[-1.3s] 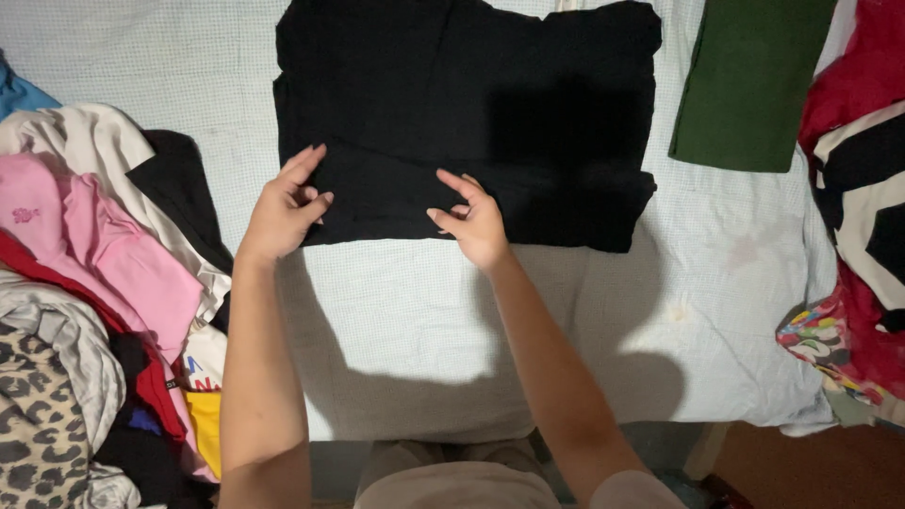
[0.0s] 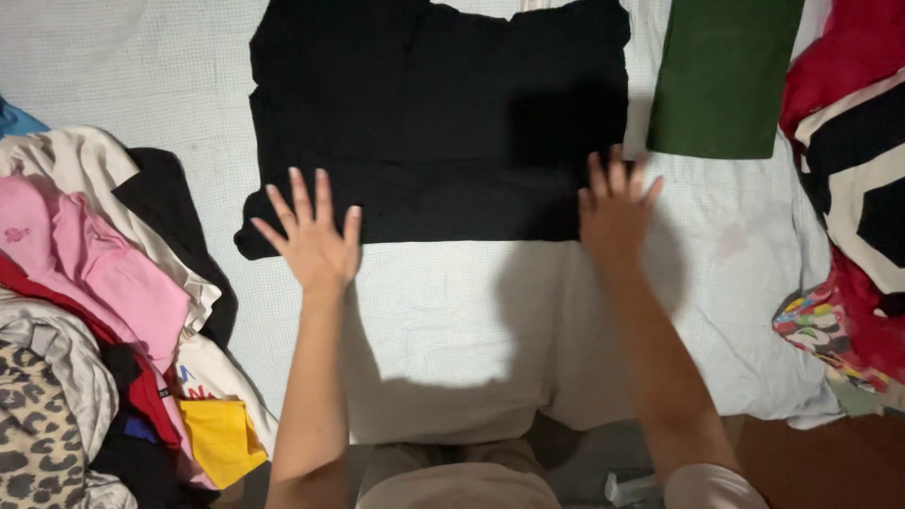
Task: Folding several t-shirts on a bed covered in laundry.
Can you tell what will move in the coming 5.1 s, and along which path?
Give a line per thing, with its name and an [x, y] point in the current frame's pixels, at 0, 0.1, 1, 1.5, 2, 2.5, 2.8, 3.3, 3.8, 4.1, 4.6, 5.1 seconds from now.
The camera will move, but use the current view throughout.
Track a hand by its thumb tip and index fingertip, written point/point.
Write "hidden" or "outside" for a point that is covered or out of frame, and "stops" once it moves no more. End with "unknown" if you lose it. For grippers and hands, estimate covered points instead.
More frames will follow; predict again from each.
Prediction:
black t-shirt: [438, 127] [438, 127] [449, 120] [449, 124] [449, 124] [435, 136] [441, 132] [444, 186] [440, 178] [444, 176] [455, 177] [441, 174]
left hand: [357, 208]/[322, 171] [343, 202]/[308, 169] [441, 149]/[434, 140] [505, 211]/[503, 170] [346, 252]/[335, 242] [291, 245]/[291, 263] [297, 240]/[282, 249] [308, 306]/[286, 309] [254, 298]/[233, 297] [258, 209]/[217, 200] [307, 16]/[299, 14] [455, 155]/[446, 110]
right hand: [580, 191]/[594, 155] [607, 180]/[622, 150] [610, 138]/[622, 136] [520, 196]/[524, 163] [622, 211]/[647, 202] [581, 236]/[581, 240] [596, 245]/[602, 237] [602, 298]/[609, 292] [602, 243]/[624, 240] [623, 167]/[643, 150] [620, 72]/[629, 70] [462, 149]/[468, 102]

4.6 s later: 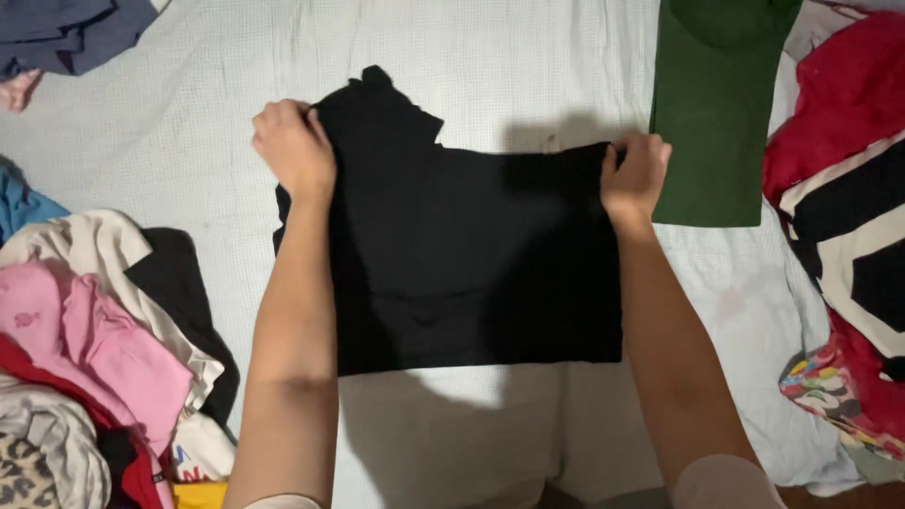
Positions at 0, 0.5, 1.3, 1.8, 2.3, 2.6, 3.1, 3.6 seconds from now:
black t-shirt: [455, 249] [443, 250] [457, 244] [443, 246] [449, 302] [449, 307] [447, 305] [444, 299]
left hand: [316, 115]/[309, 114] [455, 233]/[445, 192] [321, 130]/[290, 83] [302, 132]/[295, 122] [328, 361]/[325, 352] [335, 374]/[328, 366] [275, 253]/[262, 257] [249, 271]/[238, 270]
right hand: [602, 150]/[611, 147] [461, 227]/[465, 186] [610, 156]/[625, 124] [612, 186]/[606, 175] [605, 316]/[599, 304] [615, 322]/[606, 311] [476, 325]/[475, 308] [362, 326]/[359, 313]

